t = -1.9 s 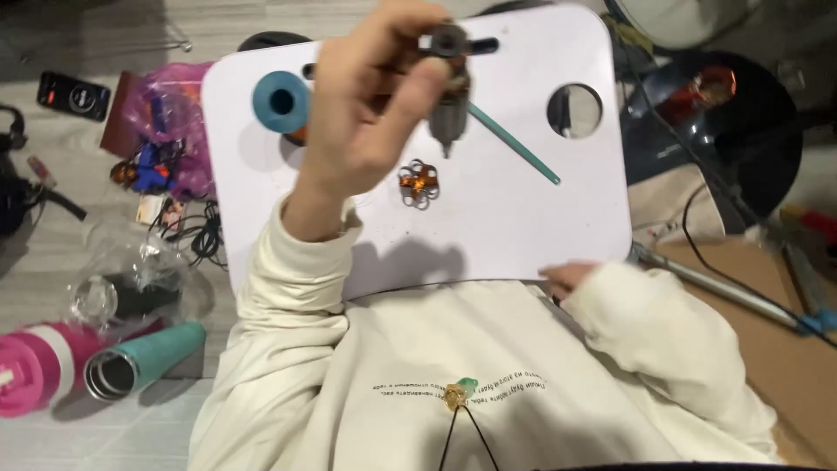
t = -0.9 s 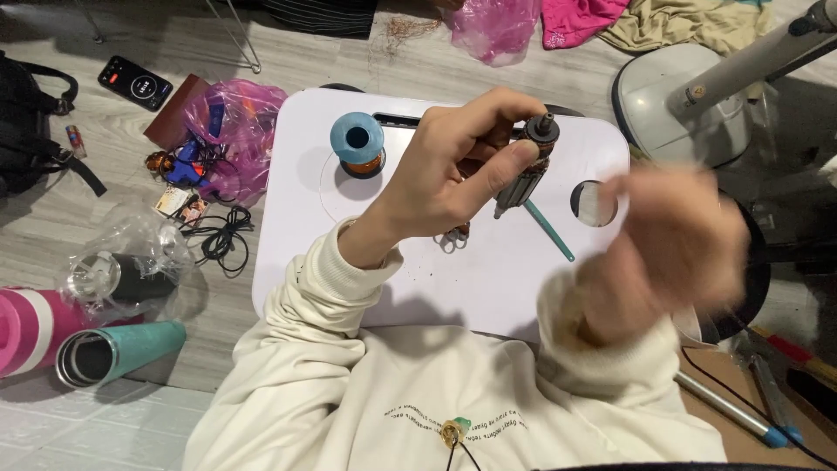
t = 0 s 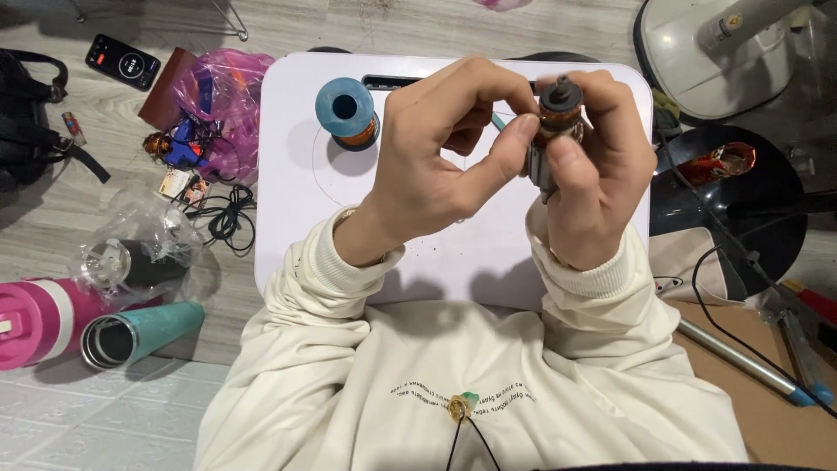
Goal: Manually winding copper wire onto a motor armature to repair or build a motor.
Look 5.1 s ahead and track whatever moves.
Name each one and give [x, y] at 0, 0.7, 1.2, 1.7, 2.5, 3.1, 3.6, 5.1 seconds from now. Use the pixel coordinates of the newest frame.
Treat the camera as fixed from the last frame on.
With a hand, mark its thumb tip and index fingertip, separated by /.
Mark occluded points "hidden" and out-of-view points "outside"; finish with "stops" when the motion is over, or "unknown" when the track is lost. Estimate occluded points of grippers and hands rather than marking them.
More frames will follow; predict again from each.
motor armature: [556, 133] [574, 164] [581, 176] [575, 147] [591, 160] [591, 164] stops
thin copper wire strand: [322, 191] [333, 196] [340, 196] [336, 195] [340, 196] stops
left hand: [528, 132]/[525, 118] [544, 165]/[543, 150] [548, 189]/[547, 169] [540, 162]/[536, 139] [563, 169]/[551, 151] [562, 173]/[549, 156] [560, 178]/[548, 164] [565, 172]/[559, 156]
right hand: [560, 148]/[560, 83] [600, 172]/[571, 147] [597, 186]/[568, 169] [563, 168]/[593, 121] [603, 174]/[573, 147] [608, 175]/[599, 117] [581, 189]/[603, 153] [615, 181]/[577, 147]

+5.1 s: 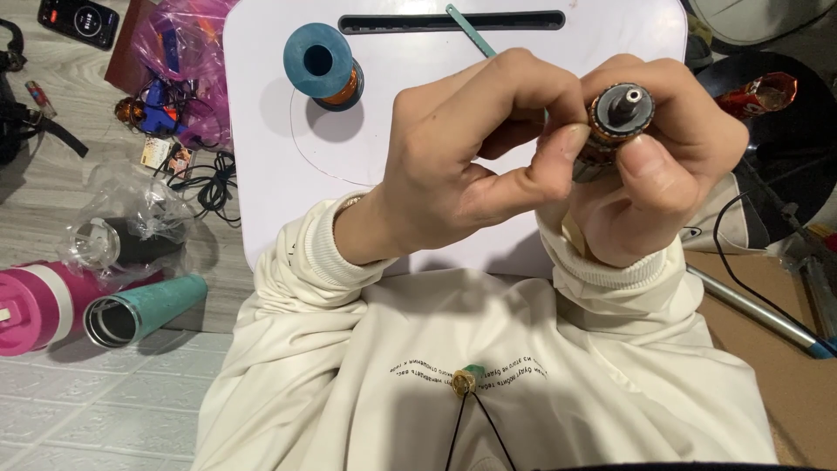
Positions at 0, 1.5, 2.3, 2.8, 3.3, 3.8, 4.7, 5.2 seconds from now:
motor armature: [613, 128] [605, 129] [590, 126] [591, 121] [596, 121] [608, 117] [598, 103] [609, 126]
thin copper wire strand: [320, 170] [317, 167] [300, 177] [313, 172] [307, 174] [295, 181] [293, 176] [305, 172]
left hand: [578, 143]/[573, 124] [567, 136]/[556, 113] [555, 132]/[544, 118] [564, 138]/[549, 122] [573, 142]/[558, 122] [575, 148]/[566, 127] [557, 128]/[542, 116] [575, 141]/[558, 126]
right hand: [635, 150]/[589, 108] [565, 139]/[657, 78] [607, 154]/[621, 103] [606, 145]/[612, 85] [622, 135]/[565, 118] [608, 143]/[580, 141] [592, 136]/[599, 74] [634, 145]/[582, 105]

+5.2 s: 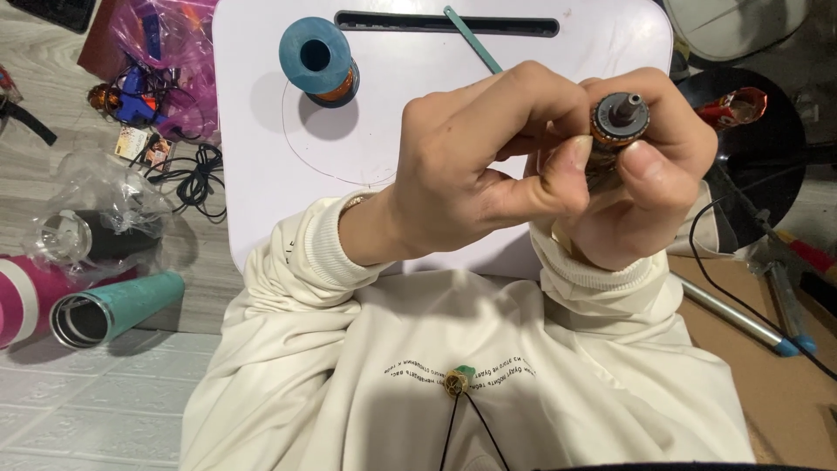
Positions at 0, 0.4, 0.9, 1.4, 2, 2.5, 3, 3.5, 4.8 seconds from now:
motor armature: [613, 135] [616, 142] [620, 148] [632, 161] [616, 135] [614, 154] [612, 163] [611, 163] [611, 148]
left hand: [587, 149]/[573, 134] [593, 152]/[579, 142] [590, 160]/[582, 144] [588, 169]/[590, 152] [579, 156]/[571, 129] [596, 169]/[578, 145] [599, 177]/[573, 156] [597, 179]/[574, 153] [579, 163]/[560, 150]
right hand: [638, 154]/[587, 113] [634, 163]/[584, 133] [626, 175]/[590, 137] [644, 175]/[647, 128] [617, 172]/[619, 97] [636, 181]/[599, 127] [640, 185]/[591, 146] [617, 185]/[582, 143] [605, 178]/[620, 114]

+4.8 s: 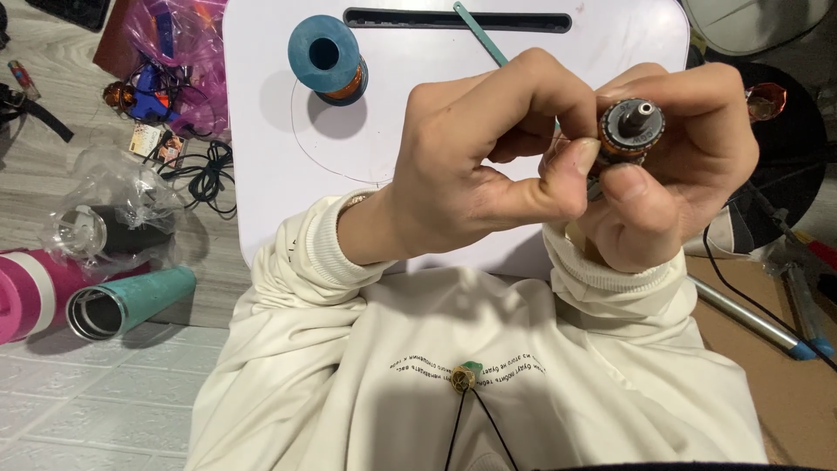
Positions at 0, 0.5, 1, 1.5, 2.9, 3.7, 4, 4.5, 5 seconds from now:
left hand: [592, 157]/[573, 143] [603, 165]/[589, 146] [605, 164]/[595, 149] [603, 164]/[593, 150] [589, 145]/[582, 128] [608, 165]/[585, 150] [619, 178]/[590, 153] stops
right hand: [618, 172]/[635, 105] [646, 179]/[616, 130] [659, 175]/[599, 149] [645, 182]/[601, 157] [638, 160]/[630, 89] [625, 179]/[606, 127] [623, 183]/[607, 130] [620, 185]/[599, 138] [625, 186]/[600, 131]

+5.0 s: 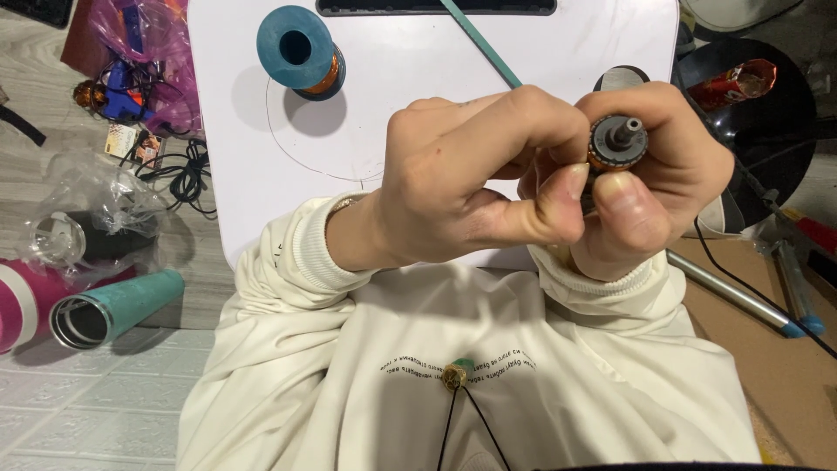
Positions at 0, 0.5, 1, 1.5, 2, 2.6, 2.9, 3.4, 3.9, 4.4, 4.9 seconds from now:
motor armature: [613, 152] [606, 148] [606, 160] [598, 142] [605, 161] [618, 162] [606, 156] [606, 153] [600, 163] [601, 167] [609, 175]
thin copper wire strand: [302, 165] [300, 171] [301, 175] [295, 178] [302, 180] [305, 181] [301, 181] [302, 187] [310, 196] [317, 193] [314, 188]
left hand: [599, 174]/[572, 154] [592, 162]/[565, 143] [577, 167]/[565, 148] [568, 150]/[559, 134] [584, 167]/[573, 148] [583, 159]/[578, 143] [577, 158]/[576, 131] [586, 151]/[588, 116] [570, 150]/[587, 127] [565, 159]/[582, 134] [573, 175]/[586, 150]
right hand: [613, 184]/[586, 126] [636, 178]/[579, 112] [625, 172]/[643, 98] [600, 165]/[608, 84] [626, 181]/[607, 117] [634, 174]/[621, 124] [624, 166]/[617, 114] [617, 166]/[624, 104] [628, 178]/[630, 127] [629, 177]/[629, 127] [635, 189]/[622, 136]

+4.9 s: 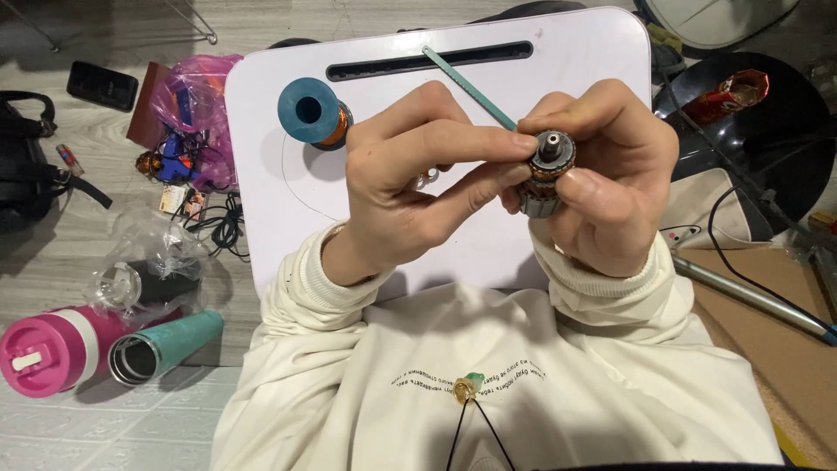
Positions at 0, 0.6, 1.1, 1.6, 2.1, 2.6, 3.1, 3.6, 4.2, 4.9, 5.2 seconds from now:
thin copper wire strand: [301, 201] [296, 200] [281, 200] [286, 196] [297, 190] stops
left hand: [523, 175]/[517, 150] [520, 158]/[505, 141] [514, 170]/[496, 154] [518, 180]/[496, 159] [523, 185]/[501, 164] [525, 184]/[500, 160] [518, 178]/[496, 157] [525, 186]/[497, 159] [525, 188]/[505, 171] stops
right hand: [570, 179]/[553, 136] [572, 164]/[551, 120] [569, 175]/[553, 122] [557, 190]/[526, 118] [554, 190]/[529, 130] [563, 190]/[526, 121] [559, 188]/[529, 125] [567, 196]/[524, 127] [558, 201]/[519, 130] [569, 197]/[521, 129] [556, 196]/[530, 131]

